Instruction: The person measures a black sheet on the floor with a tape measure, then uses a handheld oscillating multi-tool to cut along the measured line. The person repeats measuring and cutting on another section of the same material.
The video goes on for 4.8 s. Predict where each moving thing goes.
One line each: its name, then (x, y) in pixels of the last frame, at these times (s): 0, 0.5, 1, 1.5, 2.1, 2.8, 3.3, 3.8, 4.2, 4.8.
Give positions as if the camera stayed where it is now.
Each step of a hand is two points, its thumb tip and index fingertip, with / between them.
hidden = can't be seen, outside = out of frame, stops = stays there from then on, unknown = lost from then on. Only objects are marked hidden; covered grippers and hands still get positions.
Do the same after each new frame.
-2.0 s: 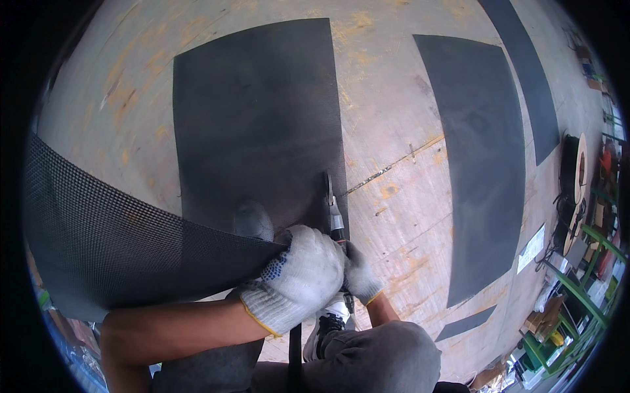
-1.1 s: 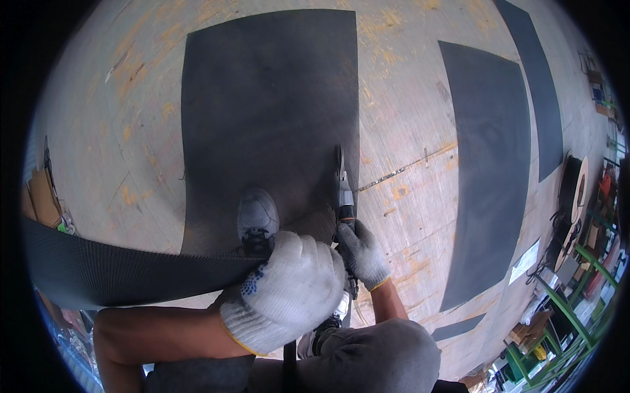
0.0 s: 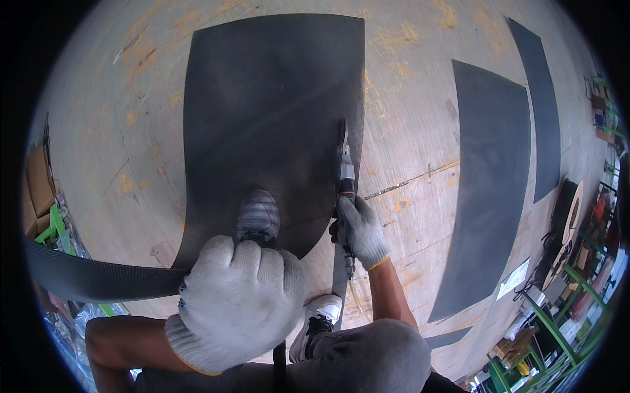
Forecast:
large black mesh sheet: (264, 192) (257, 179) (247, 174) (239, 165) (238, 161) (233, 161) (227, 157) (218, 156) (214, 150) (221, 167)
silver and black pneumatic shears: (346, 181) (344, 161) (343, 143) (342, 126) (341, 103) (336, 81) (334, 65) (330, 47) (326, 35) (343, 72)
left hand: (275, 280)/(268, 274) (265, 280)/(244, 284) (239, 286)/(221, 291) (226, 285)/(205, 275) (181, 294)/(164, 290) (155, 294)/(130, 290) (122, 278)/(99, 290) (102, 283)/(86, 296) (93, 283)/(81, 298) (96, 290)/(90, 305)
right hand: (342, 199)/(337, 205) (342, 182)/(337, 188) (341, 164)/(337, 173) (342, 146)/(335, 156) (342, 123)/(334, 136) (342, 99)/(332, 116) (337, 82)/(330, 99) (335, 60)/(327, 79) (331, 44)/(325, 65) (338, 92)/(330, 102)

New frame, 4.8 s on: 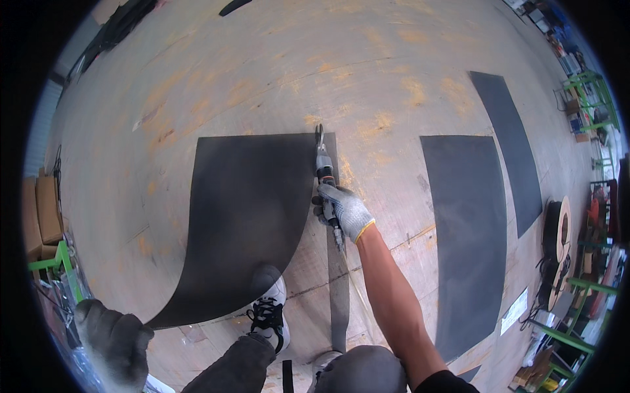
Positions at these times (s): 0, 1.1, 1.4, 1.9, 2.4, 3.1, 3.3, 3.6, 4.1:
large black mesh sheet: (241, 251) (275, 251) (253, 258) (222, 250) (172, 203) (212, 267) (234, 269) (249, 230) (250, 222)
silver and black pneumatic shears: (325, 174) (393, 321) (397, 349) stops
narrow black mesh strip: (338, 275) (338, 275) (338, 275) (322, 273) (257, 275) (236, 295) stops
left hand: (139, 326)/(129, 337) (190, 321)/(183, 316) (179, 308)/(176, 298) (181, 296)/(177, 294) (180, 267)/(180, 260) (254, 284)/(272, 272) (255, 277)/(264, 264) (257, 237)/(272, 202) (199, 253)/(191, 227)
right hand: (325, 184)/(320, 192) (380, 341)/(394, 332) (363, 344)/(373, 330) (336, 331)/(345, 326) (281, 280)/(294, 260) (257, 353)/(256, 343) (293, 343)/(298, 333) (371, 299)/(379, 286) (315, 341)/(327, 341)

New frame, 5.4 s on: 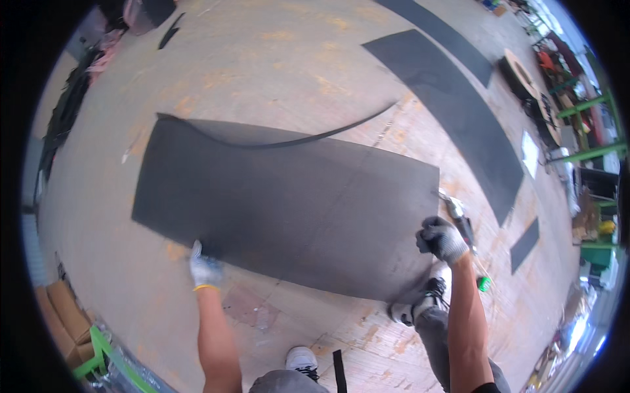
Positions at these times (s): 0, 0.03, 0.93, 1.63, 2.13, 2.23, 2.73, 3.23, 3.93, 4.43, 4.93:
large black mesh sheet: (285, 206) (289, 205) (289, 205) (293, 193) (287, 203) stops
green tape measure: (483, 283) (483, 283) (483, 283) (477, 278) (344, 334) (334, 337) (298, 350) (217, 373) (214, 355) (211, 352) (216, 347)
left hand: (196, 240)/(207, 236) (199, 243)/(210, 238) (311, 305)/(312, 310) (291, 317)/(289, 314) (351, 338)/(355, 307) (339, 340)/(341, 312) (311, 354)/(295, 338) (213, 356)/(212, 356) (210, 348)/(210, 347) (214, 346)/(210, 345) (217, 344)/(212, 339)
right hand: (425, 230)/(423, 223) (427, 226)/(426, 219) (482, 321)/(485, 312) (470, 278)/(478, 276) (339, 329)/(334, 323) (336, 331)/(333, 330) (298, 353)/(305, 343) (459, 186)/(454, 188) (341, 233)/(337, 242) (346, 232)/(345, 242) (384, 228)/(389, 229)

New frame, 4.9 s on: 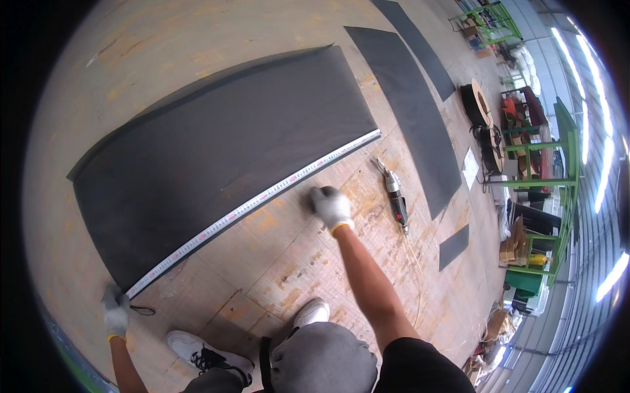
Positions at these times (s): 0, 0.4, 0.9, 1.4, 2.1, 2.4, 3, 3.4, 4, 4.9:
silver and black pneumatic shears: (395, 194) (395, 187) (286, 268) (213, 316) (210, 322) stops
left hand: (121, 297)/(117, 290) (129, 298)/(124, 293) (133, 296)/(128, 291) (136, 293)/(134, 290) (135, 292)/(132, 290) (136, 294)/(133, 291) (139, 290)/(137, 288) (141, 292)/(132, 283) (138, 295)/(132, 287) (138, 286)/(135, 277)
right hand: (318, 190)/(322, 195) (388, 197)/(395, 199) (309, 271)/(309, 264) (228, 305)/(234, 296) (224, 306)/(224, 294) (229, 311)/(222, 296) (229, 303)/(226, 286) (240, 318)/(231, 295) (230, 313)/(225, 295) (182, 280)/(177, 264)

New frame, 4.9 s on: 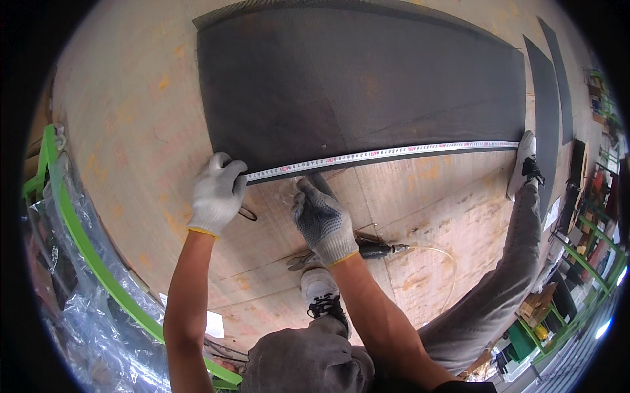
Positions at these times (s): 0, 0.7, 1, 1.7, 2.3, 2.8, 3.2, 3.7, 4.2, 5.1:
silver and black pneumatic shears: (360, 252) (360, 252) (360, 252) (360, 252) (341, 253) (325, 243) (318, 236) (306, 228) (305, 224) (304, 218)
green tape measure: (234, 181) (236, 171) (240, 170) (251, 167) (252, 167) (253, 167) (252, 166) (253, 166) (252, 166) (241, 167)
left hand: (240, 178)/(240, 167) (238, 179)/(259, 156) (247, 175)/(271, 154) (259, 174)/(283, 157) (258, 175)/(279, 160) (259, 175)/(278, 159) (259, 173)/(278, 158) (262, 171)/(279, 157) (258, 171)/(280, 156) (253, 157)/(265, 146)
right hand: (313, 191)/(308, 171) (312, 183)/(310, 164) (314, 180)/(309, 160) (312, 176)/(302, 156) (361, 256)/(353, 237) (327, 278)/(333, 268) (317, 267)/(319, 267) (305, 261)/(310, 263) (301, 257)/(307, 258) (299, 249)/(304, 250)

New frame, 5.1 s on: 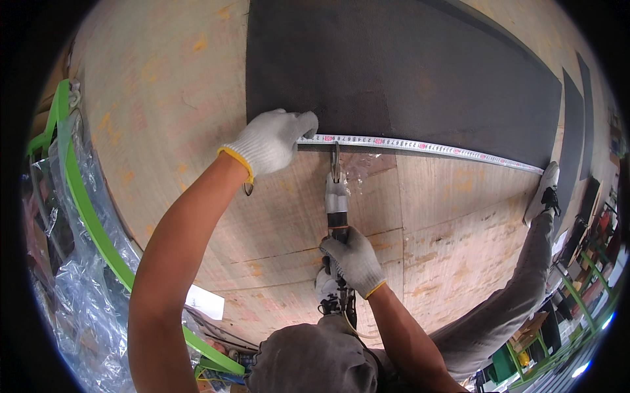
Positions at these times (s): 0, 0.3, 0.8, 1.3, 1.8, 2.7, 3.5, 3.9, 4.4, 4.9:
silver and black pneumatic shears: (337, 212) (337, 213) (337, 213) (338, 212) (339, 210) (343, 200) (342, 255) stops
green tape measure: (276, 147) (268, 157) (268, 151) (269, 154) (270, 156) (270, 155) (271, 156) (263, 153) (270, 168) (283, 149)
left hand: (290, 139)/(305, 130) (293, 138)/(315, 108) (296, 131)/(317, 103) (296, 132)/(321, 104) (303, 137)/(320, 106) (295, 135)/(318, 107) (285, 134)/(295, 121) (273, 140)/(273, 140) (284, 148)/(284, 144) (295, 138)/(291, 134)
right hand: (324, 243)/(329, 244) (323, 241)/(328, 242) (324, 240)/(327, 237) (327, 239)/(328, 234) (328, 238)/(329, 233) (332, 229)/(336, 226) (380, 216)/(389, 201) (453, 151)/(443, 153) (462, 146)/(455, 153) (469, 142)/(463, 149)

